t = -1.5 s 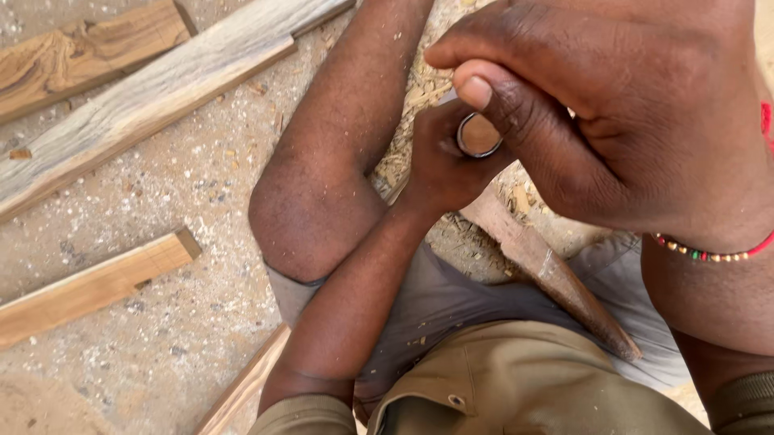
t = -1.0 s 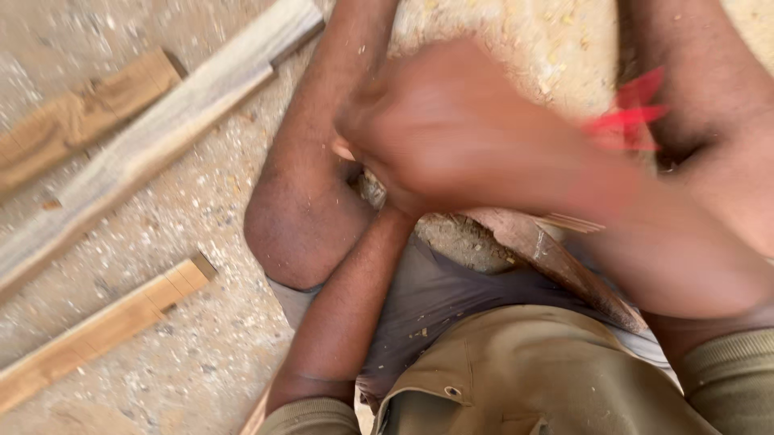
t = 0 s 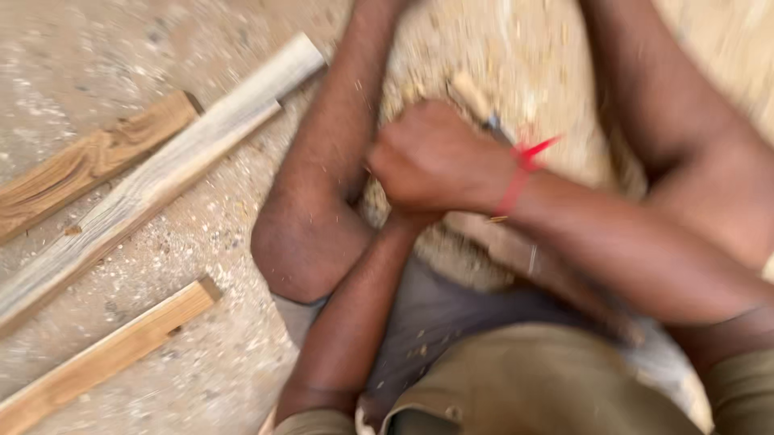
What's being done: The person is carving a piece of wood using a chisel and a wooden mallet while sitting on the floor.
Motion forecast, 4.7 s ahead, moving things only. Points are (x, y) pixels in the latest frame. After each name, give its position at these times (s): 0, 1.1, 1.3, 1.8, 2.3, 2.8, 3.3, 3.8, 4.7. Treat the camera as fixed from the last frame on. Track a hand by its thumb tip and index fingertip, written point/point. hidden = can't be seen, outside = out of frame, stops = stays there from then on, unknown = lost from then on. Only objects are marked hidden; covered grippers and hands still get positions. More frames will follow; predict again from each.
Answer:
wide chisel with dark wooden handle: hidden (607, 127) (597, 147) (561, 152) (545, 153) (488, 209) (477, 199) stops
pale wooden strip with mortise slots: (260, 378) (260, 378) (424, 211) (409, 204) (403, 201) stops
left hand: (436, 132)/(438, 144) (277, 297)/(267, 308) (320, 331)/(307, 337) (326, 334)/(311, 316) (267, 302)/(260, 285) (538, 236)/(533, 206) (531, 230)/(523, 206) (521, 229)/(522, 202) (524, 224)/(518, 203)
right hand: (381, 171)/(396, 162) (552, 167)/(547, 165) (552, 165)/(548, 162) (531, 183)/(529, 178) (507, 197)/(511, 180) (469, 173)/(449, 166) (461, 172)/(449, 162) (464, 167)/(449, 163) (462, 173)/(450, 162)

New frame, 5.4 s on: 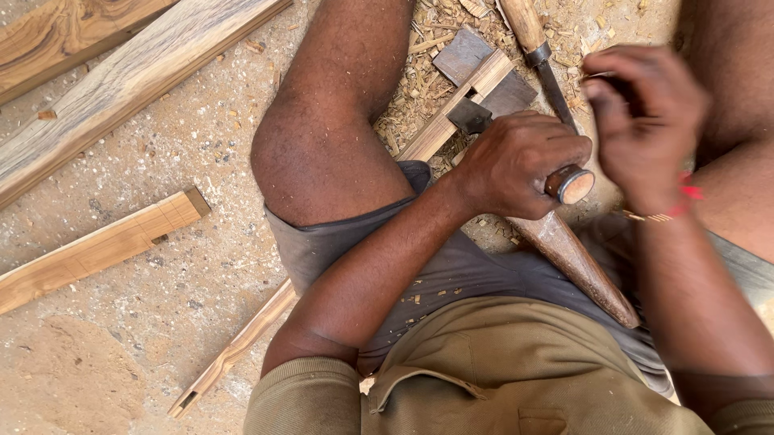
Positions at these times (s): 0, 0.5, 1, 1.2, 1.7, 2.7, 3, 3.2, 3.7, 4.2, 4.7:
wide chisel with dark wooden handle: (522, 152) hidden hidden hidden hidden hidden hidden hidden hidden (548, 171) (540, 160)
left hand: (565, 178)/(576, 158) (495, 127)/(497, 92) (483, 108)/(478, 70) (508, 96)/(502, 59) (502, 97)/(496, 59) (493, 119)/(489, 81) (494, 119)/(491, 80) (511, 103)/(509, 61) (539, 145)/(553, 106) (578, 227)/(608, 206) (578, 206)/(605, 186)
right hand: (589, 86)/(585, 77) (486, 147)/(505, 126) (529, 132)/(525, 116) (487, 103)/(500, 97) (506, 102)/(533, 102) (456, 128)/(468, 125) (458, 128)/(475, 123) (446, 123)/(476, 128) (512, 115)/(505, 99) (518, 145)/(533, 121) (501, 141)/(523, 123)

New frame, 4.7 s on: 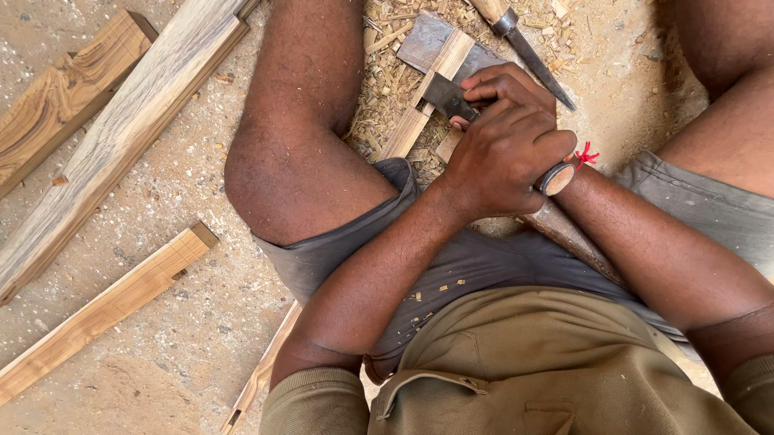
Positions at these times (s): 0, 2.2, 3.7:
left hand: (542, 174)/(557, 150) (493, 109)/(486, 78) (457, 96)/(438, 49)

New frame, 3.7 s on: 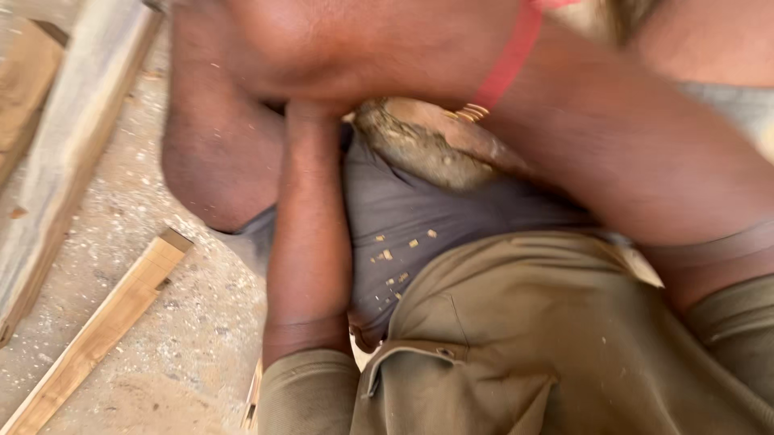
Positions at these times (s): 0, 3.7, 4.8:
left hand: (383, 49)/(349, 0) outside (420, 8)/outside

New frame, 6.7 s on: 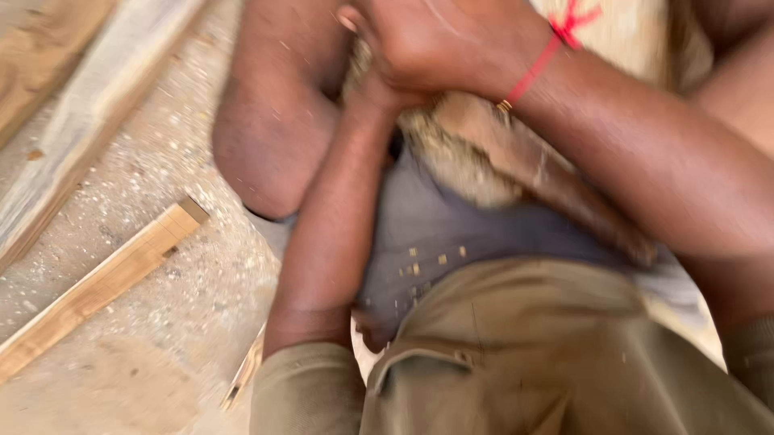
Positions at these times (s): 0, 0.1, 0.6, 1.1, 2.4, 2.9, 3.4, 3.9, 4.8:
wide chisel with dark wooden handle: hidden hidden hidden hidden (434, 68) (405, 54) (403, 41) stops
left hand: (463, 70)/(448, 22) (473, 73)/(460, 21) (470, 90)/(452, 41) (464, 99)/(459, 60) (472, 76)/(458, 29) (459, 23)/(419, 20) (454, 9)/(419, 23) (455, 9)/(421, 26) (457, 0)/(427, 16)
right hand: (348, 51)/(377, 42) (362, 51)/(398, 49) (345, 47)/(386, 52) (360, 73)/(392, 73) outside (470, 71)/(445, 50) (421, 63)/(402, 26) (442, 73)/(429, 51) (442, 76)/(429, 54)

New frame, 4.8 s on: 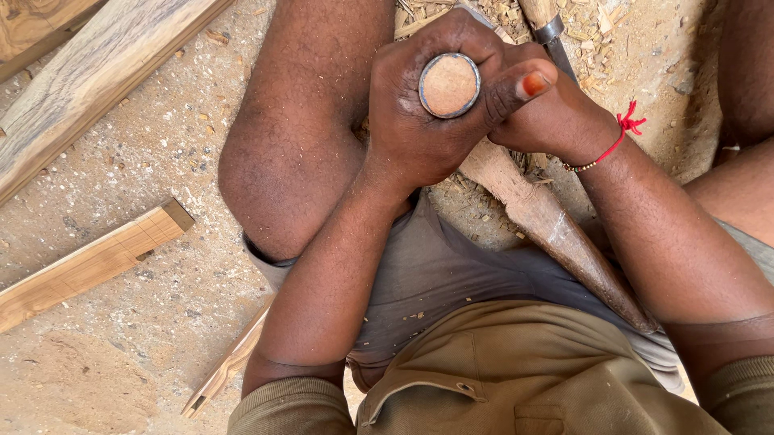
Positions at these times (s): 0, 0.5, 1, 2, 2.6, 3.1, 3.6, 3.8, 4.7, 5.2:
wide chisel with dark wooden handle: (449, 86) (450, 74) (446, 72) (447, 94) (461, 81) (458, 87) (455, 91) (453, 93) (420, 107) (424, 106)
wooden club mallet: (550, 227) (550, 227) (550, 227) (713, 199) (658, 110) (581, 151) (584, 173) (659, 184) (596, 207) (596, 211)
left hand: (537, 86)/(492, 84) (540, 72)/(495, 77) (530, 68)/(487, 85) (526, 94)/(484, 104) (506, 96)/(496, 71) (509, 118)/(503, 91) (518, 119)/(516, 87) (507, 111)/(500, 77) (502, 92)/(463, 109) (503, 91)/(464, 109)
right hand: (470, 110)/(462, 84) (498, 90)/(489, 77) (549, 114)/(541, 102) (678, 252)/(750, 105) (609, 216)/(621, 56) (593, 237)/(633, 71) (601, 251)/(643, 80) (609, 271)/(724, 69) (585, 210)/(637, 141) (594, 198)/(618, 151)

